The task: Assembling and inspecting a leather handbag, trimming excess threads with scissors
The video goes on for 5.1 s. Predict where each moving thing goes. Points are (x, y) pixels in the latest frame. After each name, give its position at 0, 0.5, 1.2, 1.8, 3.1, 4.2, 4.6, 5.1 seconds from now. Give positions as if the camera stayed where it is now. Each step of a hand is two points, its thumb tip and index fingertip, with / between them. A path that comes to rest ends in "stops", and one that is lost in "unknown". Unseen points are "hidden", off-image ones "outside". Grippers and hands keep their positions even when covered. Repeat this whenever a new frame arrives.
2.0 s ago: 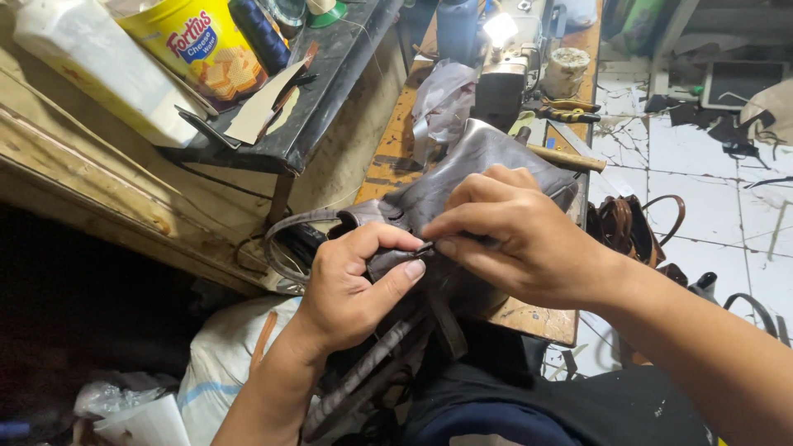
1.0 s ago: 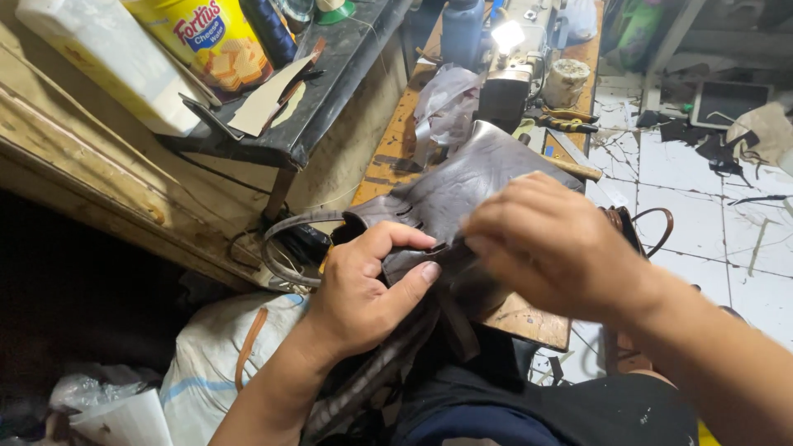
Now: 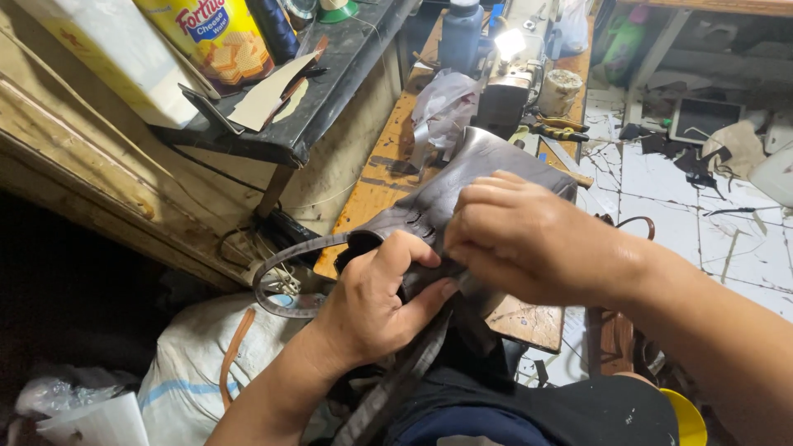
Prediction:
dark brown leather handbag: (440, 242) (454, 239) (456, 239) (447, 239) (453, 241) (452, 265) (479, 281) (444, 256)
left hand: (449, 288)/(432, 263) (440, 278)/(420, 250) (446, 279)/(427, 252) (452, 282)/(431, 252) (454, 283)/(448, 249) (451, 285)/(438, 252) (441, 287)/(427, 214) (399, 224)/(407, 126)
right hand: (452, 245)/(457, 253) (516, 182)/(504, 166) (476, 225)/(477, 233) (467, 237)/(458, 228) (461, 259)/(458, 247) (426, 118)/(440, 117) (442, 84)/(453, 78) (492, 241)/(496, 172)

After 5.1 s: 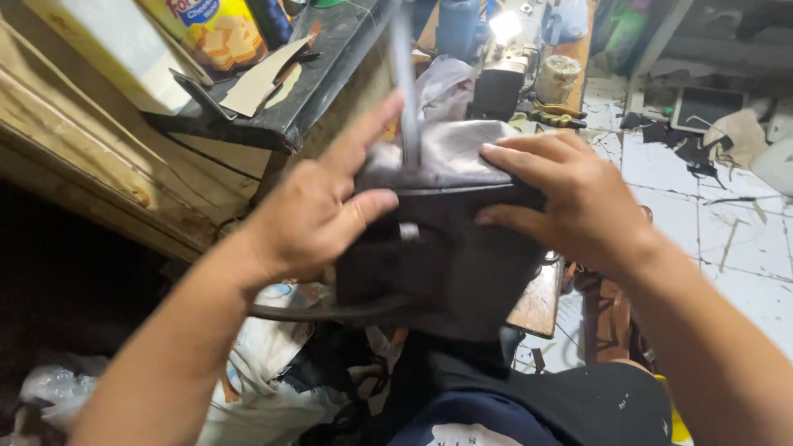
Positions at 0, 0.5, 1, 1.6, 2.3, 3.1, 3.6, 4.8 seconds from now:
dark brown leather handbag: (434, 235) (421, 282) (431, 222) (418, 220) (423, 243) (425, 234) stops
left hand: (388, 203)/(395, 103) (445, 243)/(482, 164) (498, 236)/(533, 223) (449, 251)/(435, 261) (490, 242)/(482, 245) (467, 262)/(476, 241) (465, 263)/(470, 248) (473, 265)/(473, 249)
right hand: (483, 222)/(487, 152) (472, 290)/(486, 249) (505, 307)/(518, 306) (493, 230)/(498, 213) (484, 257)/(516, 229) (481, 255)/(520, 239) (513, 242)/(512, 238) (517, 243)/(511, 236)

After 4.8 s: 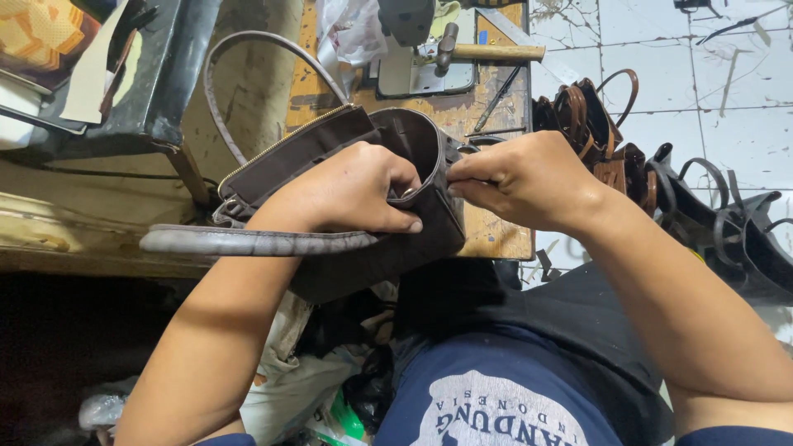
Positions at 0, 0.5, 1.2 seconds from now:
left hand: (415, 224)/(414, 203) (410, 237)/(410, 215) (413, 224)/(400, 212)

